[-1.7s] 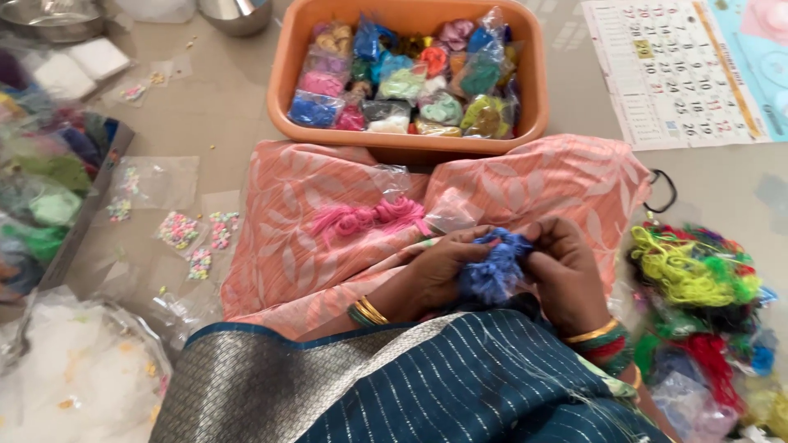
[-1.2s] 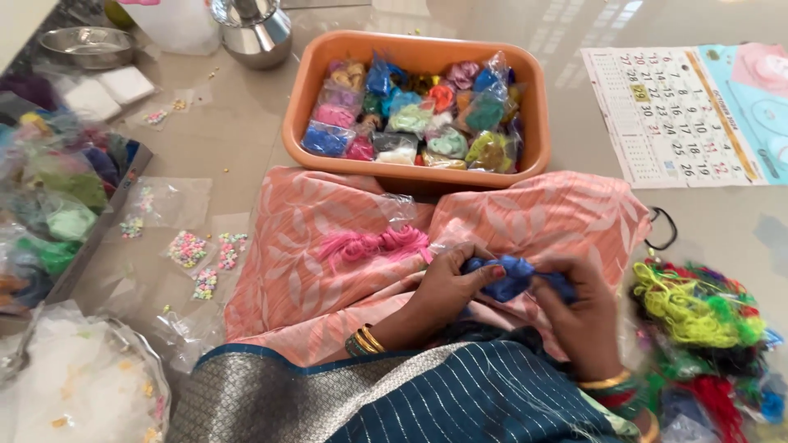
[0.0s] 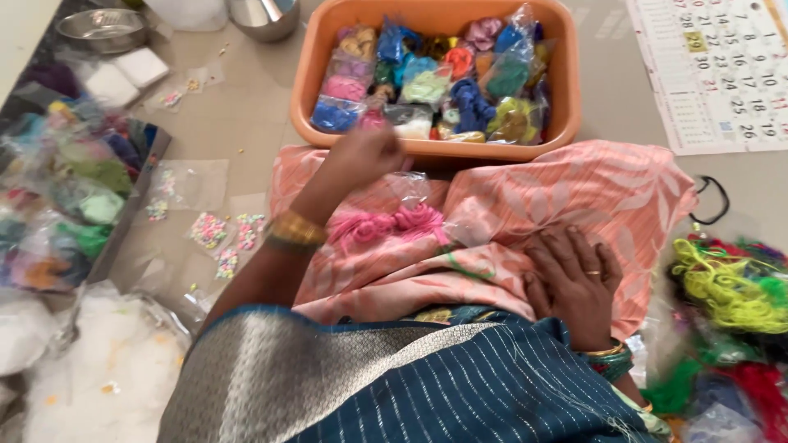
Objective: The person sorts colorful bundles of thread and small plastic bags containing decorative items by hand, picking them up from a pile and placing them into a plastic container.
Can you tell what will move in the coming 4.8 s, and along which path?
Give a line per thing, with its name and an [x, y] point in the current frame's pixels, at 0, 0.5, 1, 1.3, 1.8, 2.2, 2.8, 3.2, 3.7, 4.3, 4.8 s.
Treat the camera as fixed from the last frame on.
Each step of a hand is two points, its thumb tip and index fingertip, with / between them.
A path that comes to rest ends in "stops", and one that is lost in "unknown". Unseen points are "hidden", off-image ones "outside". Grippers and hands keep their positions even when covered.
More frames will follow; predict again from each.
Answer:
pink thread bundle: [387, 226] [404, 236] [481, 243] [523, 278] [520, 275] [556, 263] [482, 250] [517, 277] [501, 286] [472, 262] [484, 256]
left hand: [408, 160]/[396, 154] [391, 229]/[390, 221] [375, 203]/[369, 185] [524, 305]/[536, 224] [510, 253]/[508, 239] [492, 245]/[471, 231] [475, 197]/[493, 206] [512, 245]/[534, 248] [524, 310]/[538, 311] [510, 276]/[513, 279] [501, 291]/[471, 233]
right hand: [528, 274]/[534, 243] [486, 271]/[497, 213] [547, 264]/[532, 258] [544, 290]/[522, 257] [608, 318]/[614, 254] [583, 274]/[573, 249] [532, 303]/[511, 265] [532, 275]/[531, 257] [497, 256]/[491, 246] [510, 290]/[497, 241] [510, 290]/[501, 269]

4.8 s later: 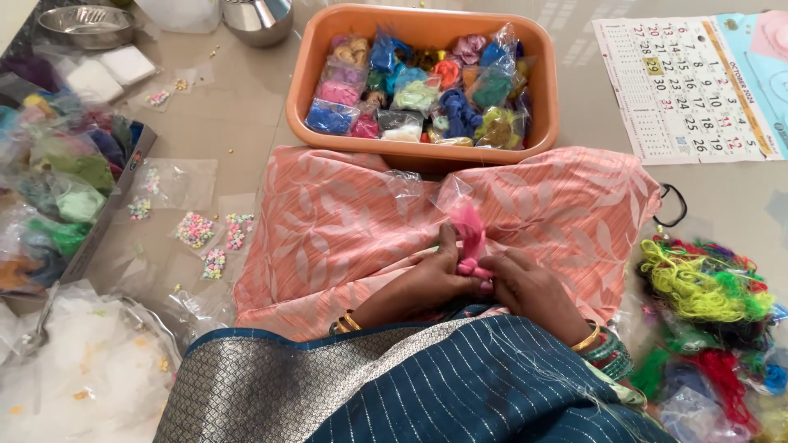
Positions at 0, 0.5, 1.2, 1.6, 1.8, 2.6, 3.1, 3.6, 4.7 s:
pink thread bundle: [470, 246] [469, 242] [489, 252] [497, 256] [500, 256] [515, 63] [522, 87] stops
clear bag of slate-blue thread: [683, 391] [683, 391] [683, 391] [683, 391] [683, 391] [683, 391] [683, 391] [682, 311] [703, 304]
loose red thread bundle: [717, 381] [717, 381] [717, 381] [717, 381] [717, 381] [717, 381] [717, 381] [691, 287] [722, 289]
left hand: [485, 283]/[456, 230] [486, 276]/[469, 234] [480, 247]/[493, 250] [479, 253]/[481, 244] [477, 259]/[479, 250] [511, 57]/[497, 50] [470, 110]/[472, 93] [393, 193]/[390, 184] [383, 204]/[375, 191]
right hand: [493, 281]/[485, 261] [491, 281]/[476, 258] [504, 267]/[507, 248] [510, 263]/[510, 255] [531, 247]/[529, 241] [599, 244]/[598, 227] [738, 335]/[763, 339] [688, 307]/[710, 290] [721, 303]/[747, 303]

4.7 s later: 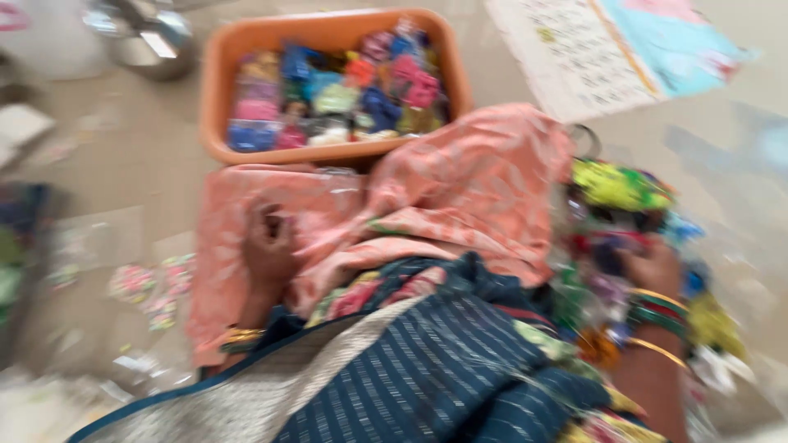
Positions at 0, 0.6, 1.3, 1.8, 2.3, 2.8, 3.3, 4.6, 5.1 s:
clear bag of slate-blue thread: [609, 256] [462, 232] [412, 218] [360, 188] [325, 107] [326, 63] [330, 53] stops
loose red thread bundle: [622, 239] [501, 204] [531, 247] stops
shiny white plastic packet: hidden hidden hidden hidden hidden hidden [616, 308] [596, 251] [626, 215]
left hand: [287, 218]/[277, 206] [459, 286]/[460, 211] [402, 228]/[409, 220] [361, 207]/[353, 191] [330, 106]/[320, 102] [326, 78]/[305, 83] [380, 220]/[391, 235] [388, 201]/[399, 210] [388, 197]/[400, 208]
right hand: [619, 252]/[638, 248] [511, 231]/[488, 230] [600, 252]/[637, 217] [465, 297]/[461, 254] [464, 285]/[468, 240] [463, 276]/[463, 233] [478, 259]/[471, 226] [590, 287]/[604, 276] [605, 259]/[621, 208]

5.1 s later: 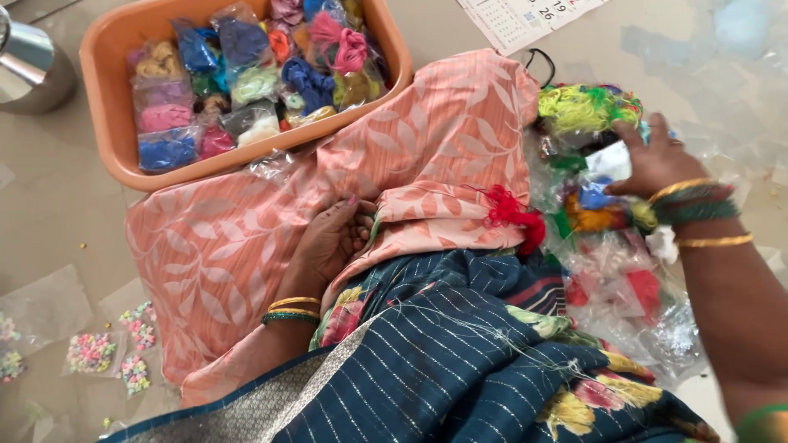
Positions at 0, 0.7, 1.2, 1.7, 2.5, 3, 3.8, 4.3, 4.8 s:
small bag of royal-blue thread: [596, 194] hidden hidden [649, 188] [663, 182] [713, 138] [405, 275] [360, 148] [385, 80]
left hand: [351, 201]/[369, 208] [351, 198]/[365, 207] [349, 197]/[364, 206] [347, 197]/[363, 206] [349, 198]/[365, 207] [353, 205]/[364, 207] [418, 271]/[409, 215] [346, 122]/[353, 130] [404, 170]/[382, 124]
right hand: [602, 196]/[608, 135] [597, 188]/[581, 183] [589, 178]/[580, 172] [664, 191]/[661, 181] [604, 175]/[615, 177] [713, 159]/[721, 151] [421, 286]/[418, 258] [506, 235]/[516, 177] [503, 228]/[515, 220]

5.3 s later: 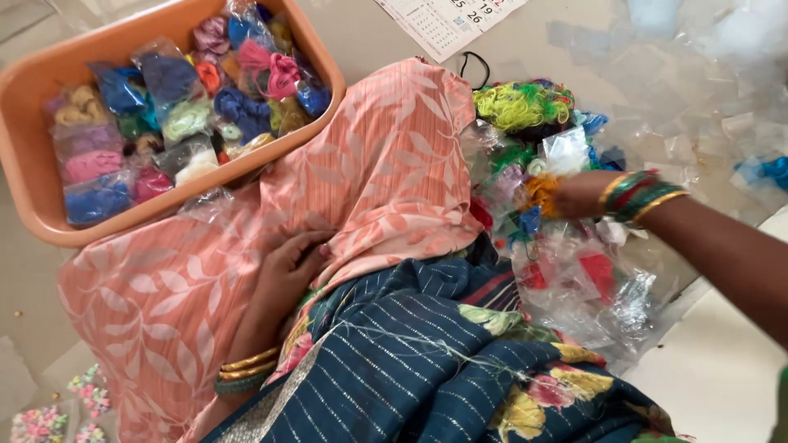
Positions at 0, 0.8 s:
clear bag of red thread: [596, 273] [557, 187]
left hand: [326, 248]/[333, 237] [350, 250]/[343, 221]
right hand: [566, 226]/[567, 215] [574, 167]/[569, 158]

